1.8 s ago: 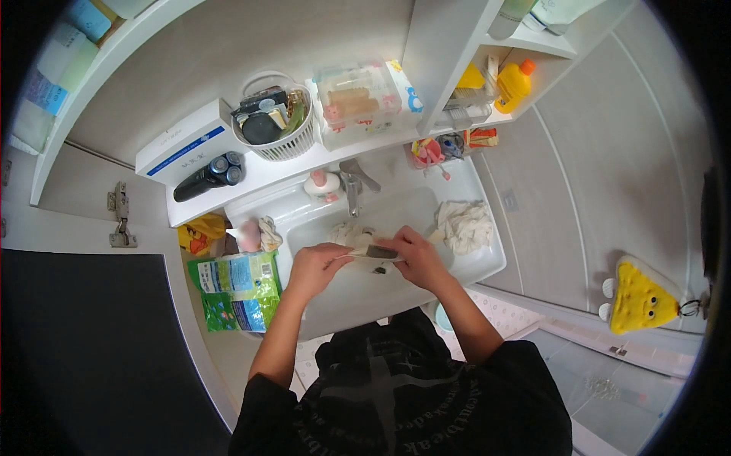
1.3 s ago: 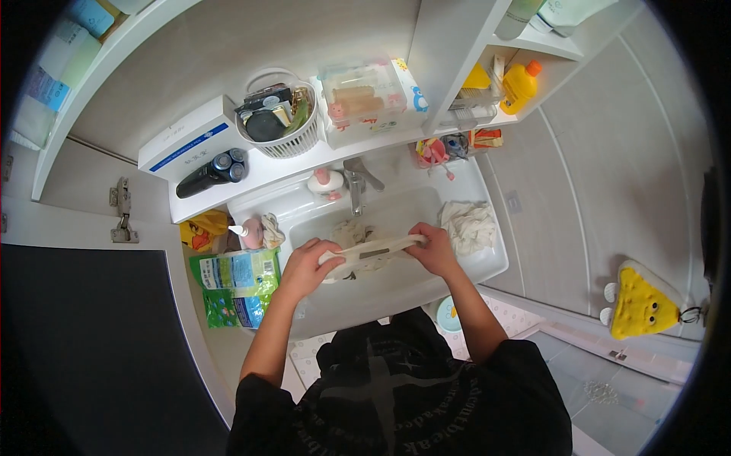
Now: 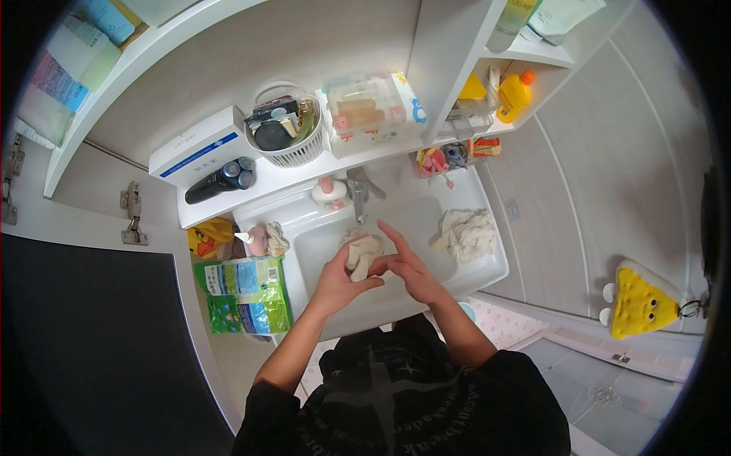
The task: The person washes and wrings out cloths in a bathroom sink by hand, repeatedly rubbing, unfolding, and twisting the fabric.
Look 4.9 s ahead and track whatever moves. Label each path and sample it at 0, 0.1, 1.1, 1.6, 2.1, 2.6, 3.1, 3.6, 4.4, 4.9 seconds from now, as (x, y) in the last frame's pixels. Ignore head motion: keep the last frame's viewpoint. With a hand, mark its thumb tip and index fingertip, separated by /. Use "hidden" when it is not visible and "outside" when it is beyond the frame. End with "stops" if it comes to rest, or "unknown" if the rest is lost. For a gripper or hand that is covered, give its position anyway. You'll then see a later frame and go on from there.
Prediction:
cream garment with black print: (363, 255) (363, 254) (346, 254) (370, 264) (381, 264) (371, 248) (378, 269) (374, 266) stops
left hand: (377, 278)/(366, 237) (372, 274)/(367, 240) (297, 264)/(284, 239) (327, 290)/(332, 263) (392, 304)/(366, 234) (391, 280)/(373, 242) (363, 293)/(378, 260) (392, 282)/(388, 263) (390, 287)/(375, 274) (371, 287)/(368, 268)
right hand: (388, 267)/(380, 228) (396, 258)/(387, 225) (395, 251)/(404, 241) (402, 261)/(408, 244) (386, 266)/(385, 245) (383, 250)/(391, 226) (402, 258)/(378, 217) (371, 237)/(372, 237) (380, 242)/(384, 244) (392, 238)/(383, 238)

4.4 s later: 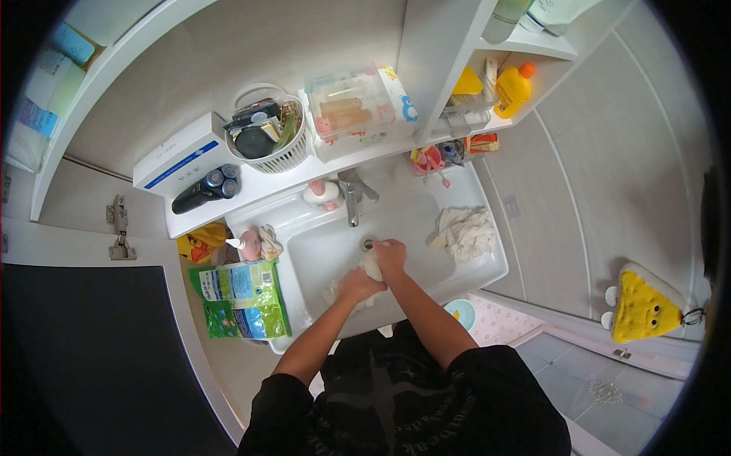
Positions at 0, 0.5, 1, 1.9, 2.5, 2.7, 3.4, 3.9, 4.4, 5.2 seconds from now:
left hand: (386, 289)/(371, 275) (366, 290)/(364, 270) (376, 299)/(394, 283) (386, 285)/(377, 274) (382, 288)/(373, 276) (376, 291)/(383, 283) (393, 293)/(390, 285) (389, 284)/(377, 268) (380, 287)/(364, 265) (375, 295)/(390, 282)
right hand: (375, 243)/(380, 244) (387, 240)/(378, 239) (374, 260)/(365, 251) (364, 246)/(370, 246) (378, 240)/(377, 245) (392, 239)/(378, 239) (370, 244)/(372, 247) (380, 234)/(379, 241) (406, 229)/(398, 232) (387, 250)/(362, 236)

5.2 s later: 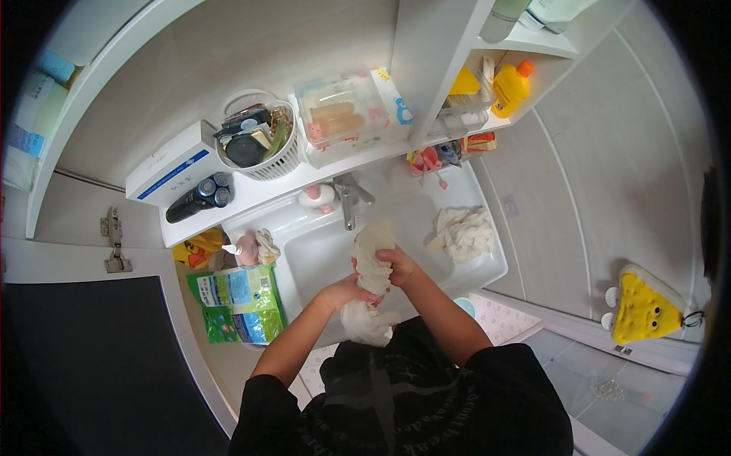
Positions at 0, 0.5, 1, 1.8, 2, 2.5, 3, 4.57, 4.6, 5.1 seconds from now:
cream garment with black print: (372, 269) (371, 259) (376, 260) (376, 267) (371, 264) (376, 246) (381, 258) (402, 239) (403, 239) (385, 239)
left hand: (371, 299)/(386, 285) (387, 286)/(376, 271) (384, 277)/(371, 263) (375, 312)/(391, 302) (383, 313)/(393, 301) (392, 289)/(375, 281) (380, 286)/(363, 267) (387, 289)/(375, 270) (386, 287)/(373, 268) (379, 287)/(378, 282)
right hand: (382, 254)/(357, 240) (370, 244)/(373, 238) (384, 234)/(392, 233) (394, 268)/(364, 243) (377, 278)/(357, 253) (361, 255)/(370, 236) (388, 237)/(392, 230) (373, 253)/(383, 241) (374, 251)/(384, 240) (393, 253)/(387, 236)

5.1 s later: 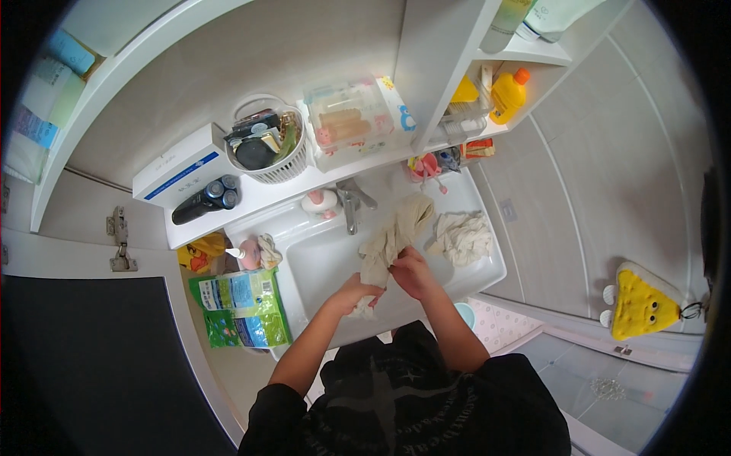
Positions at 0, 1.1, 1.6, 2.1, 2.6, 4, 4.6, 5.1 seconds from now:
cream garment with black print: (388, 243) (414, 239) (423, 237) (403, 243) (407, 236) (387, 256) (399, 240) (376, 240)
left hand: (381, 290)/(380, 286) (394, 297)/(380, 279) (386, 279)/(372, 262) (375, 301)/(379, 297) (394, 299)/(396, 299) (364, 291)/(373, 277) (374, 273)/(371, 259) (367, 265)/(370, 274)
right hand: (396, 257)/(390, 240) (383, 255)/(382, 252) (391, 244)/(397, 236) (402, 277)/(395, 251) (395, 261)/(385, 256) (408, 247)/(393, 246) (389, 257)/(380, 256) (378, 271)/(384, 255)

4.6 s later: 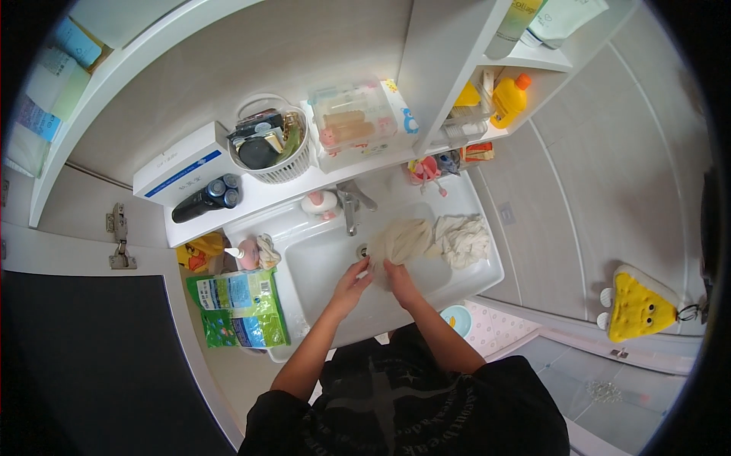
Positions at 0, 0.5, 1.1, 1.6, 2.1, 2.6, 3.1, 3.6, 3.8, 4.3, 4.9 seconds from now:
cream garment with black print: (399, 242) (376, 242) (356, 262) (345, 280) (345, 288) (355, 273) (360, 275) (357, 260) (356, 265) (339, 272) (315, 272)
left hand: (373, 275)/(370, 261) (366, 266)/(369, 275) (309, 258)/(320, 250) (335, 275)/(343, 260) (327, 293)/(331, 279) (326, 290)/(327, 275) (331, 288)/(330, 268) (346, 268)/(352, 259) (341, 261)/(346, 256) (314, 249)/(329, 244) (235, 272)/(253, 255)
right hand: (389, 259)/(379, 257) (377, 272)/(383, 257) (408, 265)/(409, 255) (370, 291)/(373, 249) (376, 287)/(371, 272) (393, 274)/(387, 257) (393, 279)/(395, 269) (360, 293)/(359, 272) (360, 318)/(350, 293) (343, 310)/(353, 249) (365, 279)/(371, 258)

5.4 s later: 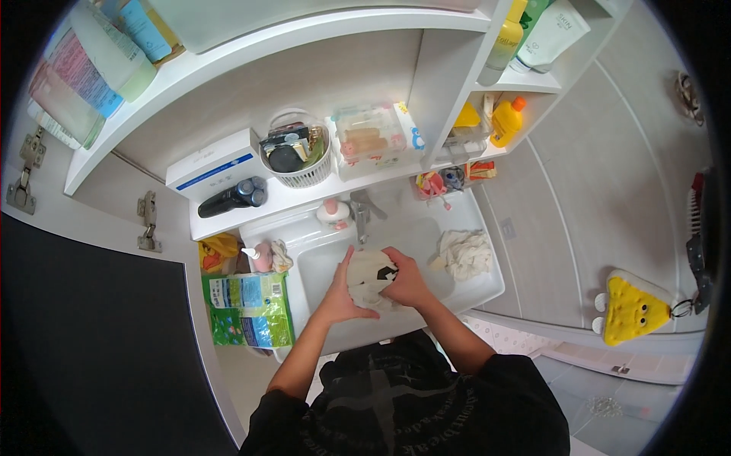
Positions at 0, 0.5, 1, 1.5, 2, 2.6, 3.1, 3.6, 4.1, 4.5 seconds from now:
cream garment with black print: (369, 278) (365, 261) (380, 272) (367, 266) (363, 284) (372, 282) (376, 272) (377, 265) (388, 299) (383, 291)
left hand: (376, 303)/(352, 248) (370, 282)/(354, 247) (377, 306)/(356, 257) (388, 302)/(379, 272) (365, 283)/(390, 296) (393, 306)/(398, 296) (386, 298)/(387, 282) (392, 297)/(388, 270) (355, 332)/(399, 324) (390, 320)/(397, 298)
right hand: (374, 283)/(379, 259) (369, 291)/(380, 244) (394, 273)/(398, 242) (392, 257)/(384, 235) (431, 256)/(388, 221) (375, 287)/(366, 249) (372, 268)/(379, 242) (372, 272)/(389, 236) (428, 291)/(382, 245) (379, 281)/(371, 267)

